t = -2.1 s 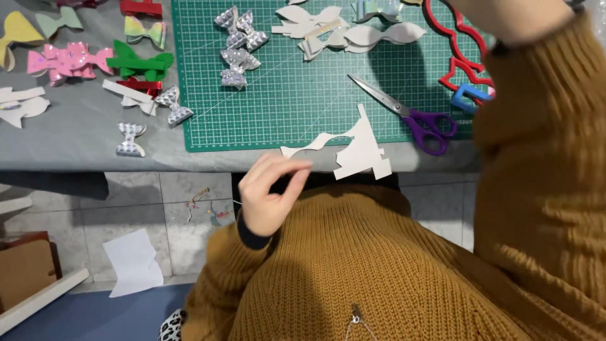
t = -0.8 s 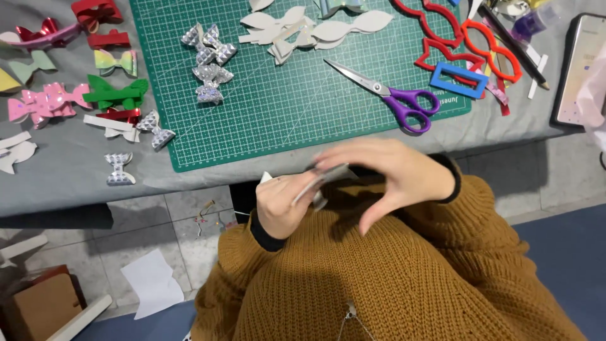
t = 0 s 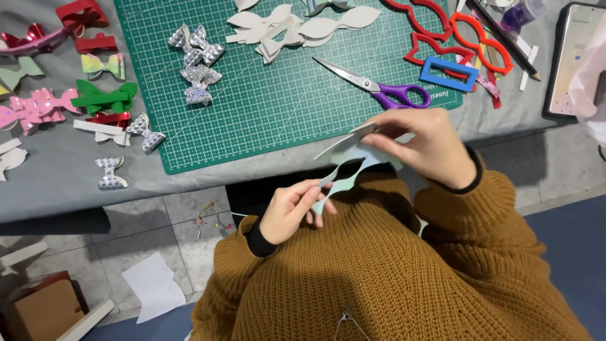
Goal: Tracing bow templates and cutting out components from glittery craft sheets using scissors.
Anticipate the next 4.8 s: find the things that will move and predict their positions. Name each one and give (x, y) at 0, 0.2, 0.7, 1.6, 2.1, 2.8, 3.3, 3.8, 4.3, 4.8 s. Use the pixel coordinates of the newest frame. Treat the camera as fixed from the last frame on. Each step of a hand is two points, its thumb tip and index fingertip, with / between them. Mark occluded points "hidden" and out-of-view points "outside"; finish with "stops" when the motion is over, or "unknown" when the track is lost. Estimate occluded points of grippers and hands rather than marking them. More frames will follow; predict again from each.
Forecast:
pale green glitter sheet scrap with white back: (355, 153) (372, 133) (379, 120) (299, 116) (275, 110) (232, 120) (249, 125) (234, 120) (279, 131) (309, 138)
purple-handled scissors: (379, 89) (379, 89) (379, 89) (379, 89) (353, 82) (291, 206) (259, 185) (267, 197) (268, 167) (271, 152)
left hand: (316, 190)/(332, 182) (314, 195)/(329, 191) (317, 196)/(329, 195) (301, 120)/(298, 111) (275, 120)/(268, 116) (229, 136)/(220, 129) (242, 145)/(231, 137) (224, 141)/(223, 132) (267, 165)/(253, 147) (261, 133)/(260, 132)
right hand: (368, 141)/(368, 125) (387, 121)/(390, 105) (393, 111)/(401, 97) (406, 104)/(406, 85) (396, 97)/(378, 65) (311, 233)/(314, 214) (281, 211)/(285, 191) (293, 223)/(296, 198) (285, 203)/(284, 182) (292, 200)/(279, 167)

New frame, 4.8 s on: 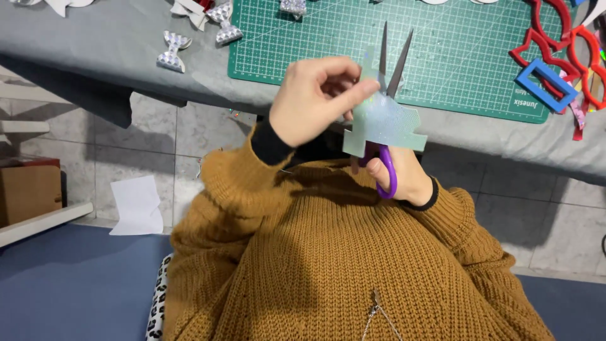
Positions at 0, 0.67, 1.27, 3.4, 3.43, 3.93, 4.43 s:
pale green glitter sheet scrap with white back: (383, 121) (351, 145) (332, 147) outside stops
purple-handled scissors: (388, 106) (367, 176) (438, 100) outside outside (510, 110) (501, 88)
thin wavy glitter offcut: (372, 90) (372, 90) (372, 90) (291, 149) (291, 150) (276, 158) (276, 158)
left hand: (373, 88)/(363, 89) (339, 123)/(337, 123) (323, 135)/(321, 128) (301, 162)/(299, 159) (302, 165)/(300, 162) (317, 172)/(310, 167) (323, 176)/(308, 175)
right hand: (371, 165)/(352, 135) (346, 181)/(349, 169) (416, 112)/(428, 74) (602, 91)/outside (602, 91)/outside (495, 144)/(520, 99) (507, 135)/(526, 93)

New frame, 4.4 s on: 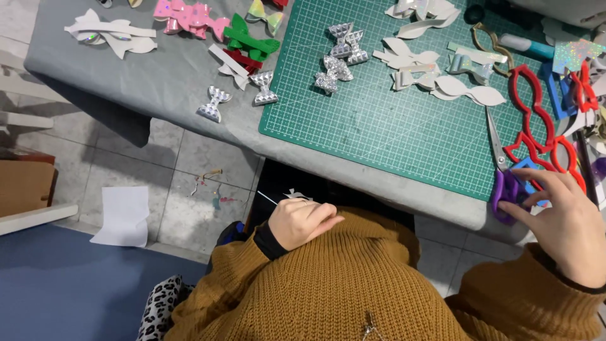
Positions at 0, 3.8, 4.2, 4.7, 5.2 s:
purple-handled scissors: (502, 168) (527, 172) stops
silver textured sheet with white back: hidden (488, 54) (399, 172) (424, 181) (423, 179)
left hand: (339, 217)/(326, 214) (347, 203)/(348, 197) (366, 198)/(361, 185) (381, 176)/(395, 170) (369, 190)/(396, 168)
right hand: (502, 205)/(520, 173) (570, 79)/(590, 45) (435, 200)/(445, 183) (471, 187)/(475, 185) (465, 184)/(464, 180)

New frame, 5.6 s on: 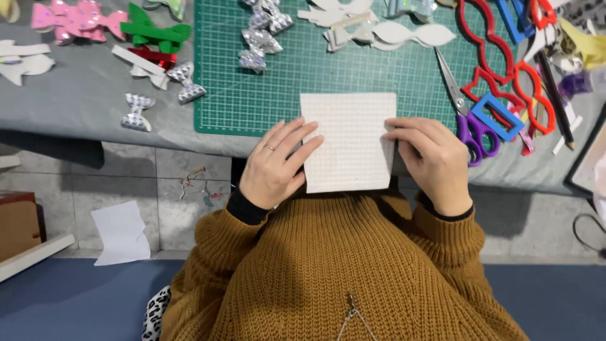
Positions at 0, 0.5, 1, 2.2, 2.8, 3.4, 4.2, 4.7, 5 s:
long red bow template: (486, 38) (486, 38) (507, 34) (349, 100) (352, 100) (353, 98) (354, 100) (369, 101) (370, 106)
left hand: (303, 166)/(319, 137) (322, 189)/(329, 135) (328, 188)/(330, 137) (333, 188)/(329, 134) (335, 190)/(330, 134) (335, 189)/(330, 134) (336, 189)/(331, 134) (331, 140)/(323, 99) (338, 120)/(335, 90)
right hand: (403, 137)/(394, 133) (536, 69)/(546, 54) (516, 73)/(535, 52) (369, 117)/(382, 79) (371, 120)/(389, 74) (371, 119)/(392, 72) (372, 119)/(393, 76) (378, 122)/(396, 83) (379, 124)/(399, 88)

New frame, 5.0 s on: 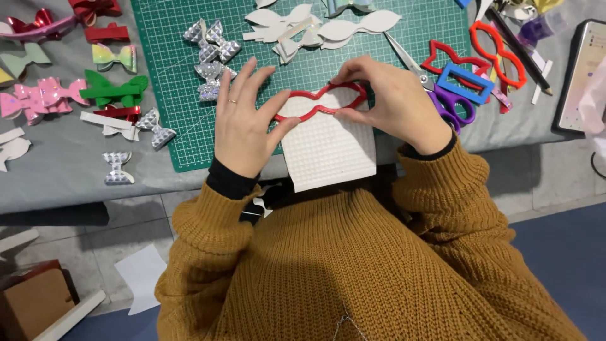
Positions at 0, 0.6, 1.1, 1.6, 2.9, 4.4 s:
long red bow template: (318, 102) (319, 105) (319, 105) (315, 106) (312, 111) (303, 109)
black pencil: (523, 54) (523, 54) (524, 35) (418, 67) (340, 90) (345, 84)
left hand: (297, 121)/(285, 94) (298, 123)/(286, 100) (301, 124)/(287, 104) (296, 126)/(283, 105) stops
right hand: (337, 115)/(344, 76) (451, 78)/(449, 50) (542, 64)/(553, 61) (391, 79)/(399, 70) (290, 106)/(307, 96) (297, 104)/(314, 92)

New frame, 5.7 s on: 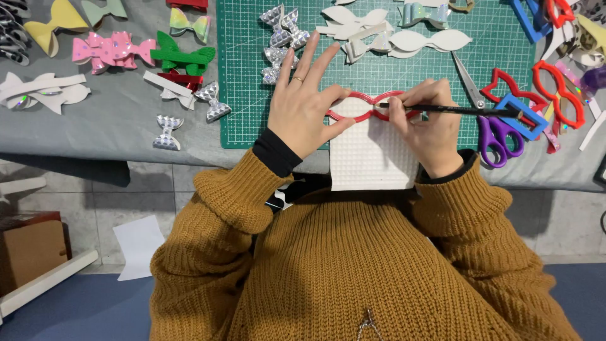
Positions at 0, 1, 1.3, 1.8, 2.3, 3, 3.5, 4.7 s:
long red bow template: (372, 107) (383, 108) (381, 109) (384, 112) (379, 113) (385, 110) stops
black pencil: (445, 110) (432, 128) (432, 128) (482, 93) (459, 100) (485, 109) (474, 95) (487, 83)
left hand: (351, 122)/(341, 100) (387, 124)/(389, 94) (391, 123)/(392, 98) (385, 124)/(392, 99) (387, 122)/(393, 98) stops
right hand: (390, 100)/(414, 99) (404, 120)/(413, 96) (403, 122)/(413, 98) (429, 102)/(448, 90) (404, 101)/(424, 96) (429, 102)/(452, 103) (415, 97)/(436, 94) (433, 95)/(453, 90)

